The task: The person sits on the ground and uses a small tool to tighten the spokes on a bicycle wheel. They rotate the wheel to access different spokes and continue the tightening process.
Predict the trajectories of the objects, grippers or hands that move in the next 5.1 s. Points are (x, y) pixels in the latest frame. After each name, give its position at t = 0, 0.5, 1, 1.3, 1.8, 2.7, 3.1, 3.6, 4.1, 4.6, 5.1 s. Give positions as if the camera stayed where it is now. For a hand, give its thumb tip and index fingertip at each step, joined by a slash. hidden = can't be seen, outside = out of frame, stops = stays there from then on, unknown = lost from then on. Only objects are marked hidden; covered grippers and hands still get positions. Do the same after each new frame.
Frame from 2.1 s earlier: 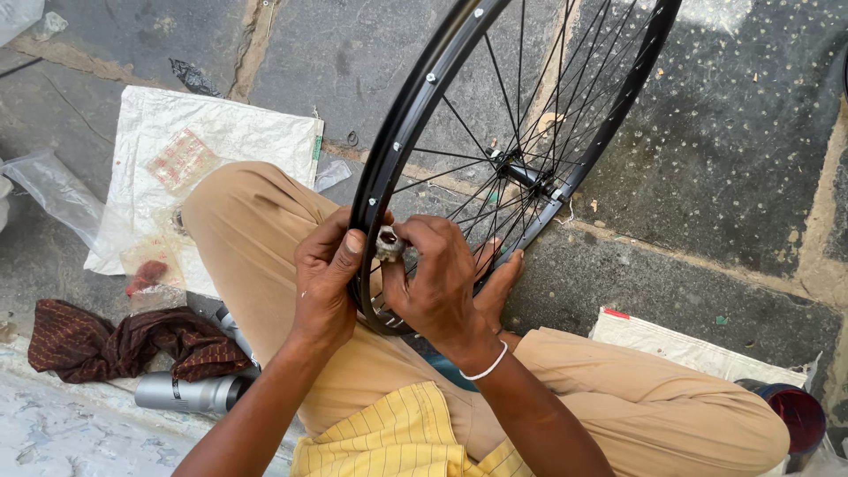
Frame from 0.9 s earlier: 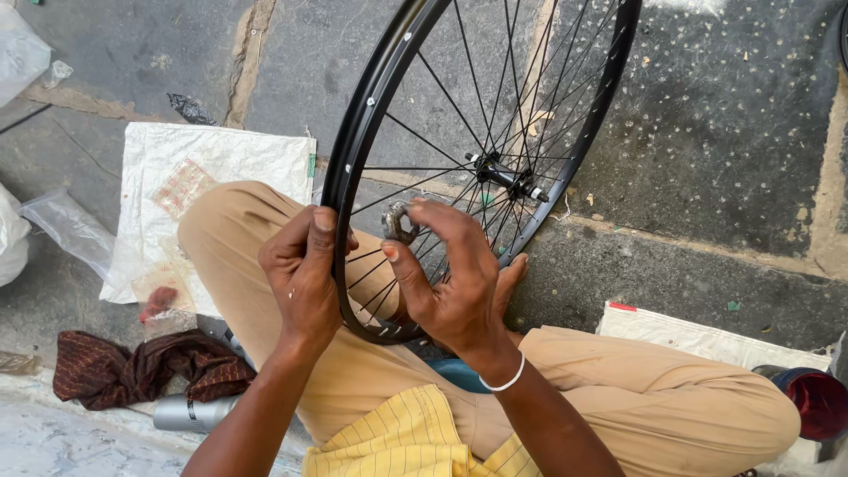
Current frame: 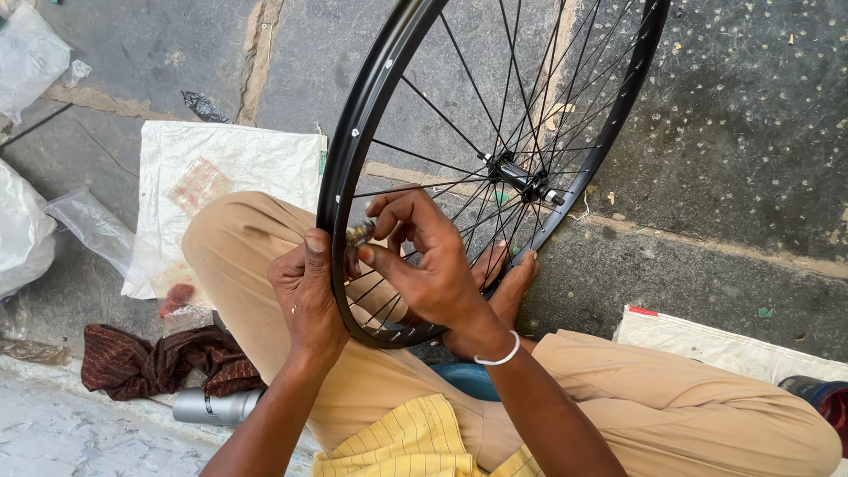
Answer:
black spoked bicycle wheel: (501, 159) (497, 158) (492, 156) (491, 157) (491, 157) (484, 157) (483, 154) (493, 151) (487, 150) stops
small round metal spoke wrench: (360, 232) (357, 233) (358, 229) (355, 233) (358, 231) (361, 215) (370, 238) (367, 238) stops
left hand: (312, 238)/(350, 268) (312, 232)/(352, 250) (315, 229)/(350, 264) (316, 231)/(344, 254) (326, 232)/(346, 219) (312, 195)/(348, 215) (325, 229)/(356, 252) (324, 231)/(336, 228) stops
right hand: (360, 246)/(373, 217) (355, 269)/(346, 213) (355, 241)/(363, 217) (363, 251)/(361, 232) (374, 254)/(390, 209) (355, 238)/(366, 222) (372, 262)/(375, 221) (363, 263)/(364, 214) (377, 241)/(389, 223) (358, 274)/(349, 227) (370, 239)/(375, 209)

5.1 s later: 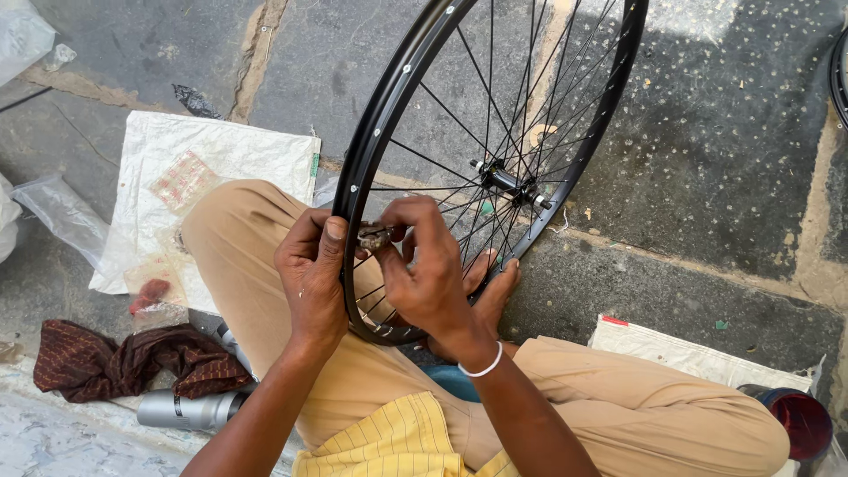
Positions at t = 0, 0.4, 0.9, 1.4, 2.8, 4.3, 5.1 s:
black spoked bicycle wheel: (496, 164) (512, 164) (506, 166) (531, 179) (520, 175) (503, 139) (513, 151)
small round metal spoke wrench: (374, 237) (390, 246) (419, 224) (395, 260) (383, 248) stops
left hand: (337, 224)/(352, 229) (363, 233)/(362, 220) (363, 204)/(363, 239) (358, 246)/(361, 247) (346, 238)/(353, 237) (353, 241)/(359, 265) (352, 234)/(362, 244)
right hand: (382, 237)/(390, 209) (382, 247)/(403, 229) (402, 247)/(429, 224) (408, 276)/(400, 252) (388, 276)/(384, 249) (395, 283)/(395, 235) (381, 282)/(378, 250)

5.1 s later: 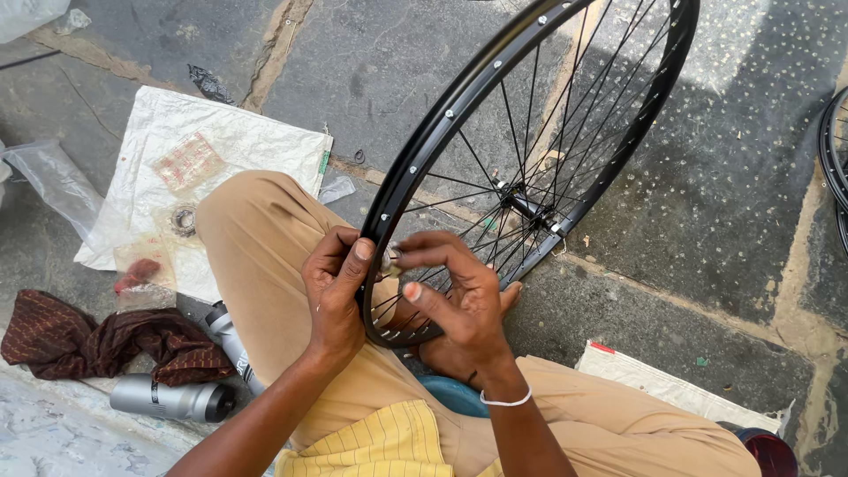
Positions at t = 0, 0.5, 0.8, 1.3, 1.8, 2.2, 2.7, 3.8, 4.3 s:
small round metal spoke wrench: (390, 261) (397, 263) (392, 255) (402, 263) (398, 257) (414, 233) (393, 239) stops
left hand: (361, 242)/(369, 251) (366, 250)/(375, 248) (366, 247)/(376, 250) (368, 248)/(378, 236) (371, 246)/(385, 248) (367, 231)/(386, 258) (353, 235)/(380, 248) (357, 231)/(362, 233) (356, 223)/(360, 227)
right hand: (389, 292)/(389, 260) (406, 260)/(416, 214) (391, 274)/(414, 249) (404, 260)/(417, 246) (385, 277)/(402, 258) (406, 254)/(417, 214) (409, 253)/(415, 210) (385, 265)/(385, 219) (392, 275)/(392, 237)

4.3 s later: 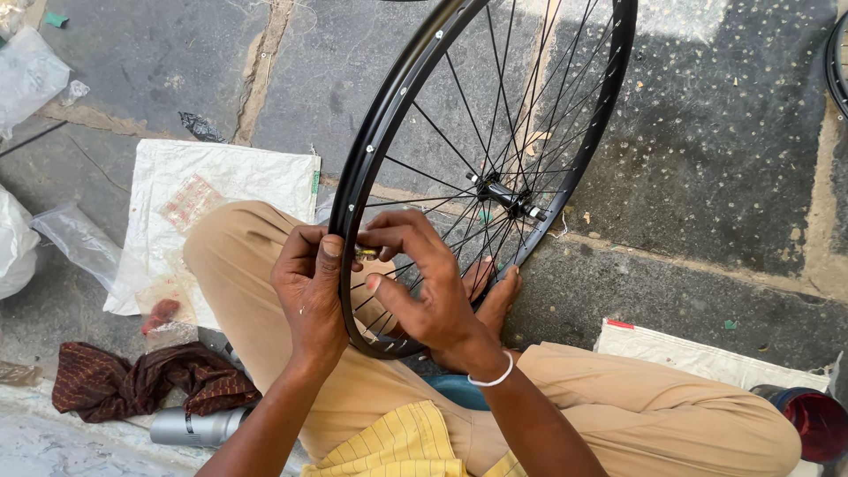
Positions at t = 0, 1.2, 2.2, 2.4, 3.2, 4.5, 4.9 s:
black spoked bicycle wheel: (490, 172) (499, 169) (491, 167) (491, 169) (490, 176) (500, 186) (498, 184)
small round metal spoke wrench: (367, 252) (376, 261) (369, 255) (371, 259) (400, 242) (371, 265) (367, 266)
left hand: (332, 237)/(340, 240) (341, 253)/(352, 247) (338, 249)/(354, 255) (336, 251)/(350, 252) (345, 207)/(367, 241) (334, 259)/(339, 254) (334, 261)/(340, 255)
right hand: (374, 282)/(367, 246) (382, 287)/(380, 267) (376, 283)/(374, 266) (375, 286)/(379, 262) (392, 266)/(404, 244) (382, 279)/(367, 237) (380, 277)/(371, 233)

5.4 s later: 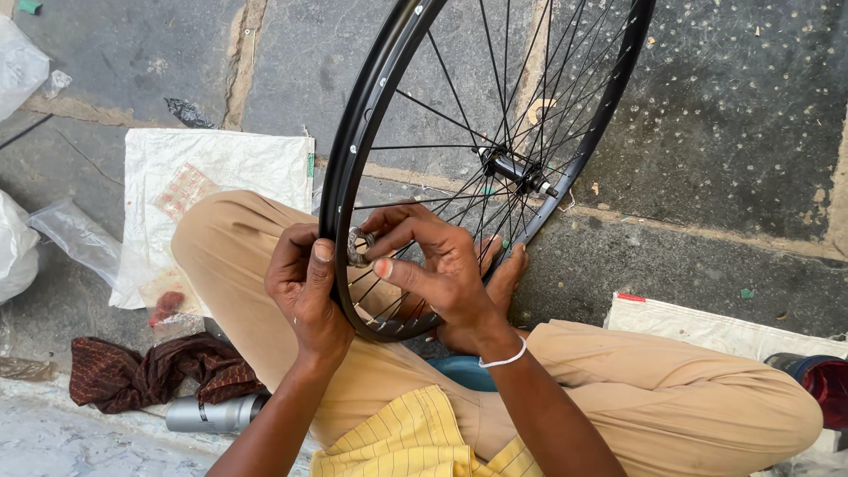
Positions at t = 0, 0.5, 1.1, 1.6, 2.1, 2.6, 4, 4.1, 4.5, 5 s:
black spoked bicycle wheel: (493, 152) (493, 151) (480, 145) (474, 129) (488, 132) (487, 130) (492, 132) (494, 132) (482, 136) (487, 143)
small round metal spoke wrench: (359, 246) (364, 242) (381, 228) (360, 238) (363, 249) (371, 246) (368, 232) (376, 243) (377, 234) (385, 210)
left hand: (320, 241)/(327, 236) (333, 245)/(341, 237) (268, 211)/(326, 207) (321, 241)/(334, 244) (333, 236)/(345, 238) (336, 239)/(348, 236) (337, 238)/(364, 225) (339, 232)/(360, 223) (307, 208)/(343, 224) (319, 225)/(352, 248)
right hand: (372, 276)/(368, 251) (364, 259)/(373, 216) (375, 243)/(386, 227) (373, 279)/(364, 228) (363, 274)/(364, 248) (379, 260)/(379, 202) (369, 257)/(377, 241) (380, 245)/(384, 224) (379, 250)/(382, 219) (378, 240)/(380, 195)

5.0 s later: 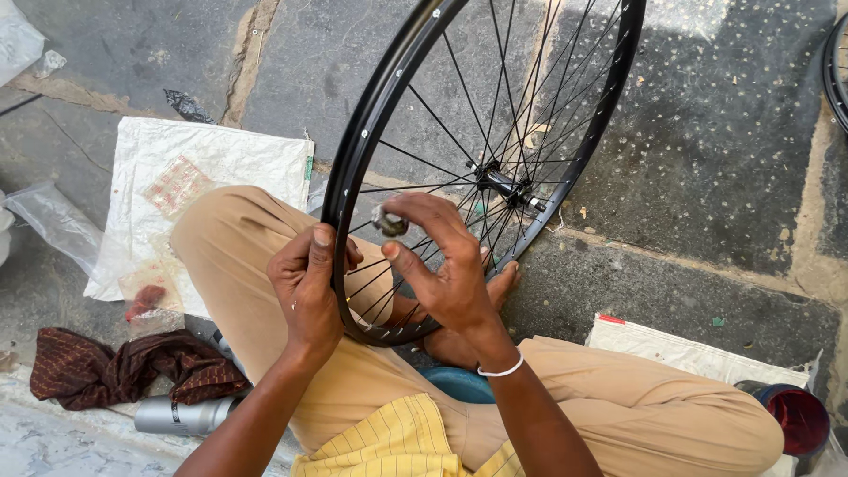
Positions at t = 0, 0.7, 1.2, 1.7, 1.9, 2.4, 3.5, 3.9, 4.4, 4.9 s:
black spoked bicycle wheel: (488, 164) (480, 157) (496, 120) (483, 134) (477, 153) (503, 139) (505, 148) (509, 140) (502, 146) (527, 150)
small round metal spoke wrench: (388, 220) (352, 231) (384, 223) (418, 213) (427, 216) (446, 222) (428, 239) (418, 247) (423, 244) hidden
left hand: (320, 231)/(349, 256) (319, 235)/(336, 230) (387, 242)/(383, 209) (388, 215)/(396, 201) (387, 221)/(410, 206) (399, 213)/(396, 189) (380, 249)/(391, 234) (383, 235)/(389, 228) (392, 230)/(402, 217) (416, 236)/(433, 233)
right hand: (379, 249)/(384, 205) (368, 273)/(351, 213) (410, 226)/(433, 211) (393, 226)/(405, 192) (398, 225)/(411, 216) (425, 208)/(437, 198) (421, 244)/(424, 216) (414, 233)/(422, 229) (411, 242)/(426, 246) (423, 265)/(440, 250)

